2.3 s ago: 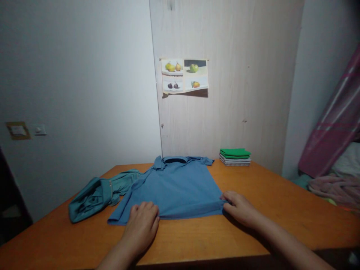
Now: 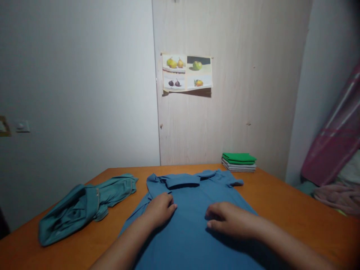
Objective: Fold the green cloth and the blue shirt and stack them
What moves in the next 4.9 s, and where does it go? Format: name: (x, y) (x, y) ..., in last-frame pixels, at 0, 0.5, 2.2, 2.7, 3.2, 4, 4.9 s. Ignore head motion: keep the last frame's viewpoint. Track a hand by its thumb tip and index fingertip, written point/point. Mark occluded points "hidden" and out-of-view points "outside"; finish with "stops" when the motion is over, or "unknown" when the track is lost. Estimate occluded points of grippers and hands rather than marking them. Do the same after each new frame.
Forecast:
blue polo shirt: (192, 229) (192, 218) (182, 216) (178, 217) (181, 210) (180, 203) (185, 201)
left hand: (176, 206)/(172, 209) (176, 210)/(174, 210) (128, 168)/(130, 168) (148, 168)/(148, 168) (159, 173)/(158, 172) (168, 173)/(163, 173) (171, 173)/(166, 171)
right hand: (210, 228)/(207, 222) (183, 173)/(185, 170) (184, 186)/(184, 182) (184, 186)/(184, 183) (184, 186)/(184, 182) (185, 187)/(184, 183) (201, 168)/(200, 169)

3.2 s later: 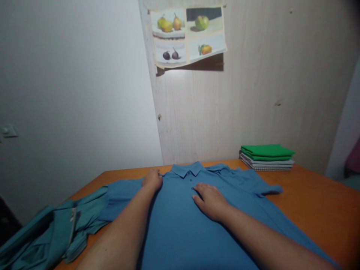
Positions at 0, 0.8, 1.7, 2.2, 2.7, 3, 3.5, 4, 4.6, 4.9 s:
blue polo shirt: (191, 229) (189, 218) (195, 215) (197, 214) (197, 215) (197, 215) (197, 217) stops
left hand: (161, 176)/(160, 174) (172, 175)/(167, 174) (176, 175)/(171, 171) stops
right hand: (193, 196)/(193, 188) (194, 197)/(193, 189) (215, 169)/(213, 169) (256, 174)/(256, 175) (248, 166)/(247, 166) (216, 163)/(215, 164) (207, 170)/(206, 170) (209, 163)/(208, 163) (213, 160)/(213, 162) (221, 163)/(226, 166)

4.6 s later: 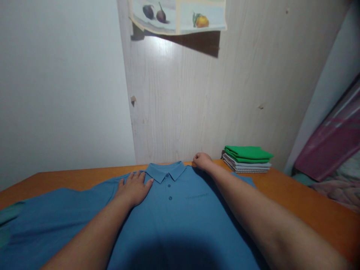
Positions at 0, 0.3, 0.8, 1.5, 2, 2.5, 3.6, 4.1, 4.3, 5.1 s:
blue polo shirt: (174, 234) (174, 234) (175, 233) (174, 234) (174, 236) (173, 236) (174, 236) (174, 236) (174, 235) (188, 232)
left hand: (153, 179)/(145, 173) (153, 179)/(145, 172) (152, 179)/(145, 172) (153, 179)/(146, 173) (154, 176)/(150, 174) (165, 185)/(168, 179) (165, 185)/(164, 178) (161, 181)/(160, 180) (160, 181)/(159, 179) (161, 180)/(157, 181)
right hand: (195, 160)/(195, 162) (204, 164)/(208, 166) (208, 165)/(213, 168) (180, 170)/(176, 169) (183, 165)/(182, 165) (177, 178)/(174, 177) (172, 184)/(170, 175) (174, 180)/(172, 178) (174, 180)/(172, 178) (257, 179)/(263, 188)

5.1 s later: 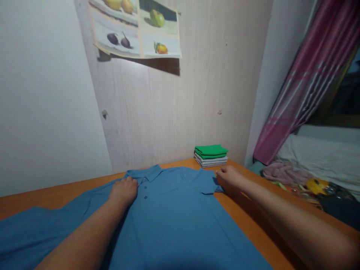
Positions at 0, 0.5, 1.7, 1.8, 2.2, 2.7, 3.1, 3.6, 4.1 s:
blue polo shirt: (163, 225) (158, 237) (154, 251) (151, 254) (154, 252) (151, 261) outside outside outside
left hand: (138, 185)/(134, 188) (116, 201)/(115, 196) outside outside outside unknown
right hand: (215, 171)/(220, 178) (225, 183)/(225, 186) (200, 226)/(199, 208) (200, 226)/(199, 208) (200, 225)/(199, 207) (202, 223)/(200, 206) (185, 238)/(183, 218) outside/(158, 247) outside/(158, 246)

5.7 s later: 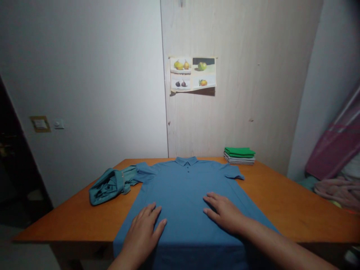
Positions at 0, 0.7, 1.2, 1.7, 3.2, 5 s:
left hand: (163, 221)/(161, 212) (170, 218)/(162, 204) (172, 200)/(165, 191) unknown
right hand: (206, 211)/(204, 200) (213, 201)/(215, 191) (213, 192)/(218, 184) (214, 194)/(219, 185) stops

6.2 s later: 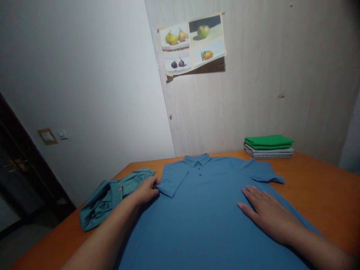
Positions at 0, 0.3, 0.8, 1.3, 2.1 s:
left hand: (156, 192)/(159, 188) (155, 193)/(158, 195) (164, 193)/(168, 192) (158, 173)/(160, 178) (169, 190)/(169, 194)

